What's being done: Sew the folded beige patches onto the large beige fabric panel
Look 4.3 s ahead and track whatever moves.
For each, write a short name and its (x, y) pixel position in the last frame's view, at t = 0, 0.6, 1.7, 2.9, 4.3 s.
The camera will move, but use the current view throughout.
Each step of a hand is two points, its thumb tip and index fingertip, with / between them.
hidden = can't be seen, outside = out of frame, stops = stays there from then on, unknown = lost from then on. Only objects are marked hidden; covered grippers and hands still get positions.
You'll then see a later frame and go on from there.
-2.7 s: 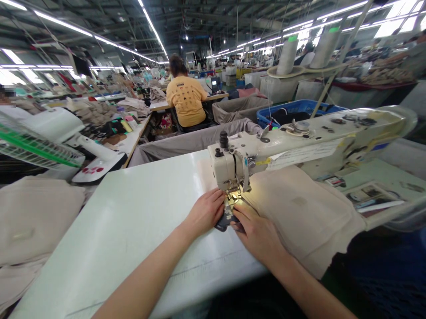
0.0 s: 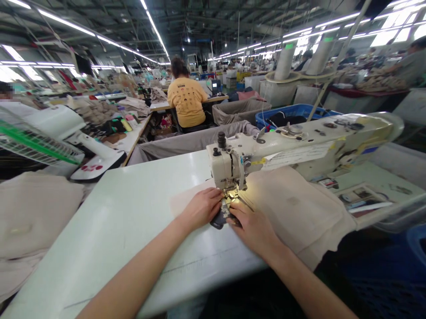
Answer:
beige fabric patch: (194, 197) (193, 198) (212, 224) (194, 215) (198, 192)
left hand: (222, 202)/(228, 200) (221, 203)/(227, 197) (191, 213)/(186, 214) (229, 213)/(229, 203) (224, 206)/(228, 207)
right hand: (231, 219)/(227, 212) (234, 224)/(228, 214) (252, 229)/(237, 222) (244, 223)/(229, 216) (238, 212)/(225, 205)

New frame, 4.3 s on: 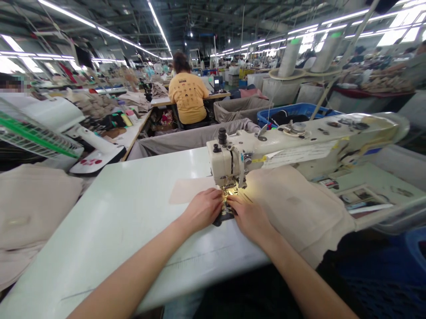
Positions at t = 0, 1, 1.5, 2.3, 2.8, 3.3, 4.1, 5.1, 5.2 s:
beige fabric patch: (197, 189) (192, 200) (229, 240) (226, 213) (227, 213) (226, 214) (200, 206) hidden hidden
left hand: (224, 204)/(227, 205) (223, 210)/(226, 201) (226, 231)/(232, 219) (222, 212)/(226, 202) (222, 213)/(227, 204) (222, 214)/(227, 204) (207, 233)/(213, 222) (218, 212)/(219, 207) (233, 223)/(237, 217)
right hand: (237, 210)/(224, 203) (239, 220)/(227, 210) (244, 234)/(232, 228) (246, 225)/(240, 222) (248, 229)/(239, 223) (249, 231)/(239, 225) (247, 236)/(237, 231) (301, 232)/(290, 227) (294, 235)/(284, 230)

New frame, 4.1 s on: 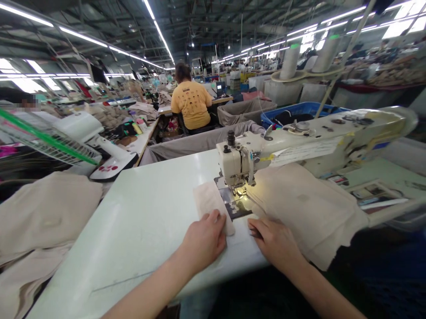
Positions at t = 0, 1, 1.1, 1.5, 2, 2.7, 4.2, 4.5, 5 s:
beige fabric patch: (306, 205) (305, 205) (303, 209) (264, 228) (225, 219) (222, 224) stops
left hand: (220, 230)/(225, 219) (229, 210)/(230, 206) (245, 220)/(249, 214) (222, 249)/(239, 244) (200, 223)/(204, 230) (194, 229)/(185, 212) (198, 227)/(203, 227) stops
right hand: (259, 233)/(249, 228) (314, 227)/(302, 223) (306, 229)/(295, 225) (264, 284)/(254, 247) (251, 216)/(257, 212) (249, 224)/(247, 226) (249, 219)/(246, 220) stops

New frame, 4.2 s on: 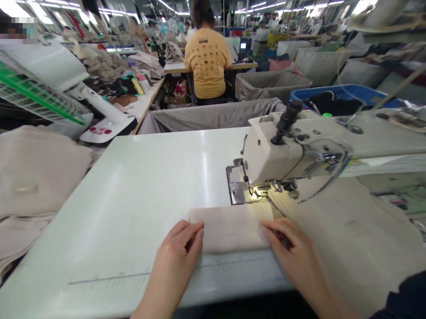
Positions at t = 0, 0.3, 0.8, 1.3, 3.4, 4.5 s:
beige fabric patch: (231, 229) (231, 227) (230, 227) (233, 214) (236, 195) (250, 190)
left hand: (201, 230)/(207, 227) (204, 228)/(207, 227) (204, 229)/(205, 225) (207, 207)/(207, 208) (243, 182)/(245, 173) (246, 201)/(255, 194)
right hand: (267, 229)/(262, 228) (267, 226)/(261, 230) (266, 225)/(261, 229) (266, 229)/(261, 228) (254, 223)/(255, 219) (256, 219)/(252, 206)

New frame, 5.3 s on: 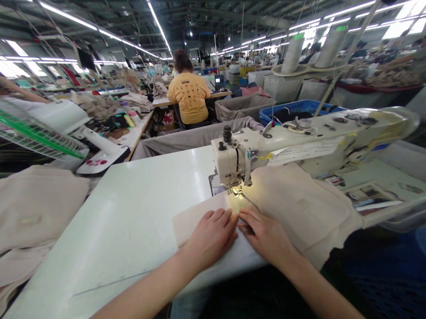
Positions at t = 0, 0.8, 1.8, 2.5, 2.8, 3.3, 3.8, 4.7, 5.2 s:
beige fabric patch: (206, 218) (199, 194) (197, 195) (212, 227) (213, 221) (197, 215) (198, 212) (201, 209) (201, 195)
left hand: (234, 233)/(238, 218) (230, 205)/(231, 198) (227, 208)/(229, 193) (199, 207)/(197, 207) (193, 210)/(187, 211) (233, 217)/(233, 205) (233, 210)/(232, 199) (233, 216)/(236, 207) (231, 207)/(231, 207)
right hand: (243, 225)/(237, 218) (235, 207)/(231, 204) (239, 217)/(235, 211) (252, 219)/(240, 210) (254, 233)/(236, 226) (252, 230)/(233, 221) (250, 220)/(234, 214) (250, 222)/(234, 214) (241, 208)/(230, 203)

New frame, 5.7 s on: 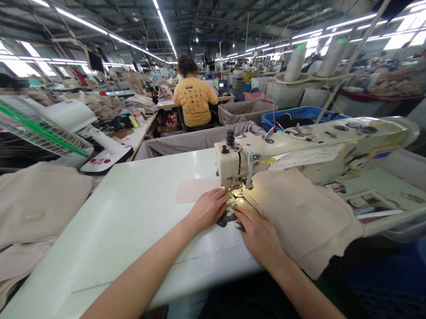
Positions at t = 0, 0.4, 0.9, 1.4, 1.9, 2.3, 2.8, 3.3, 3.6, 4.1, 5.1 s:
beige fabric patch: (201, 190) (201, 190) (236, 243) (234, 235) (232, 211) (233, 212) (232, 214) (231, 212) (231, 210) (212, 212) (207, 203)
left hand: (228, 204)/(234, 197) (227, 204)/(232, 197) (232, 227)/(234, 222) (230, 225)/(234, 215) (226, 208)/(231, 200) (227, 218)/(234, 209) (227, 218)/(233, 209) (226, 217)/(233, 209) (227, 218)/(232, 207) (219, 247)/(224, 225) (213, 230)/(218, 220)
right hand: (245, 223)/(233, 212) (245, 224)/(233, 213) (246, 227)/(236, 219) (247, 231)/(237, 226) (244, 217)/(235, 213) (251, 231)/(243, 224) stops

